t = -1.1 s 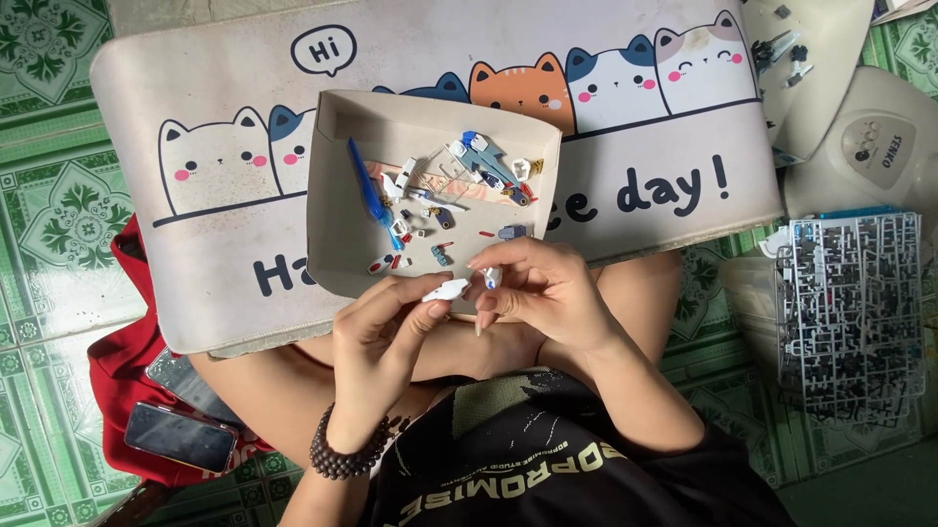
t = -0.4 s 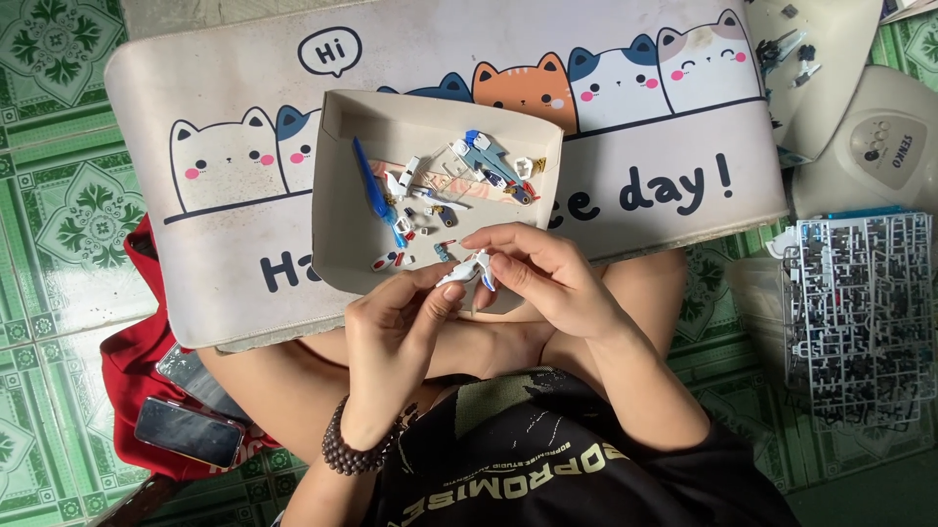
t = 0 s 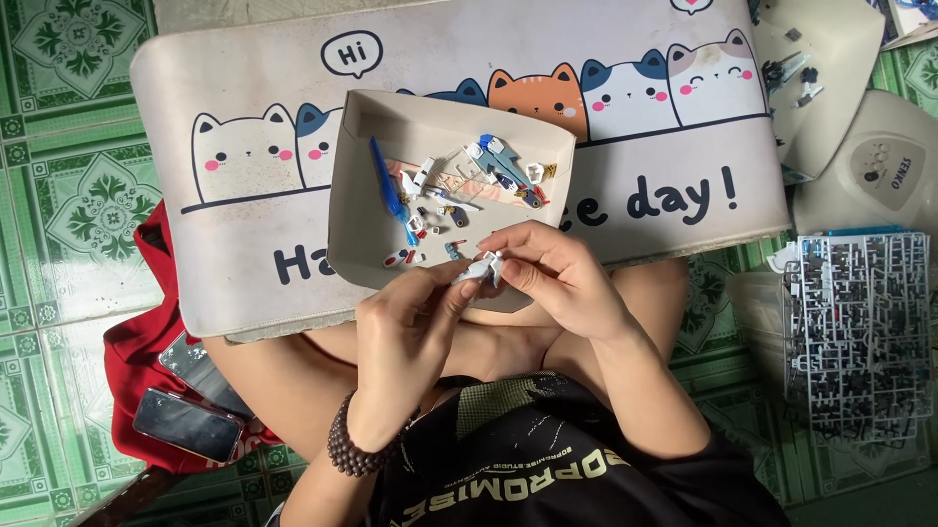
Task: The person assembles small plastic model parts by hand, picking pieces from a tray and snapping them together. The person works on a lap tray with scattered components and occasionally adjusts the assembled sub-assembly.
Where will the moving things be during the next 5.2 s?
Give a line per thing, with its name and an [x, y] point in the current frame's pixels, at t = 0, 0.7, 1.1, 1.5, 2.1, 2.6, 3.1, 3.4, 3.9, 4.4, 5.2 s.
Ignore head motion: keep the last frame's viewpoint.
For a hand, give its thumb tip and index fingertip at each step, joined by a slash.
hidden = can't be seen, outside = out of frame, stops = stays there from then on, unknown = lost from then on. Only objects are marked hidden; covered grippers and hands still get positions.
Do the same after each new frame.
white model armor piece: [475, 271] [476, 289] [481, 288] [481, 285] [479, 288] [477, 290] [477, 292] [472, 298] [474, 304] [486, 294] [485, 304]
small white and blue model part: [494, 265] [496, 286] [497, 287] [495, 290] [492, 292] [488, 294] [492, 288] [492, 293] [495, 295] [509, 278] [508, 280]
left hand: [471, 284]/[467, 273] [463, 298]/[471, 281] [465, 294]/[471, 281] [446, 311]/[465, 271] [448, 319]/[464, 278] [451, 306]/[462, 279] [477, 314]/[470, 276] [472, 317]/[471, 286] [480, 324]/[459, 308] [483, 318]/[476, 294] [494, 320]/[498, 287]
right hand: [505, 263]/[486, 248] [499, 287]/[487, 275] [497, 283]/[484, 270] [509, 286]/[487, 266] [505, 289]/[485, 271] [493, 287]/[482, 270] [495, 289]/[482, 265] [489, 295]/[481, 268] [495, 301]/[487, 285] [507, 296]/[498, 278] [501, 295]/[494, 291]

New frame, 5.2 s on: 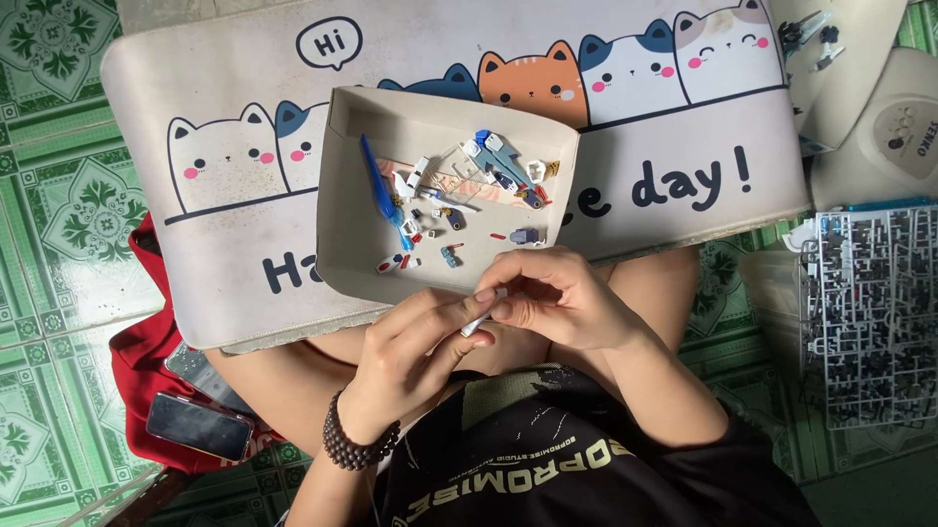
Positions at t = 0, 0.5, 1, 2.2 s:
white model armor piece: [476, 321] [463, 296] hidden [471, 115]
small white and blue model part: [500, 294] [490, 266] [477, 111] [494, 92]
left hand: [486, 336]/[489, 303] [453, 317]/[448, 299] [390, 187]/[392, 159] [458, 131]/[448, 148]
right hand: [493, 311]/[486, 306] [501, 297]/[473, 246] [490, 141]/[463, 88] [495, 125]/[489, 75]

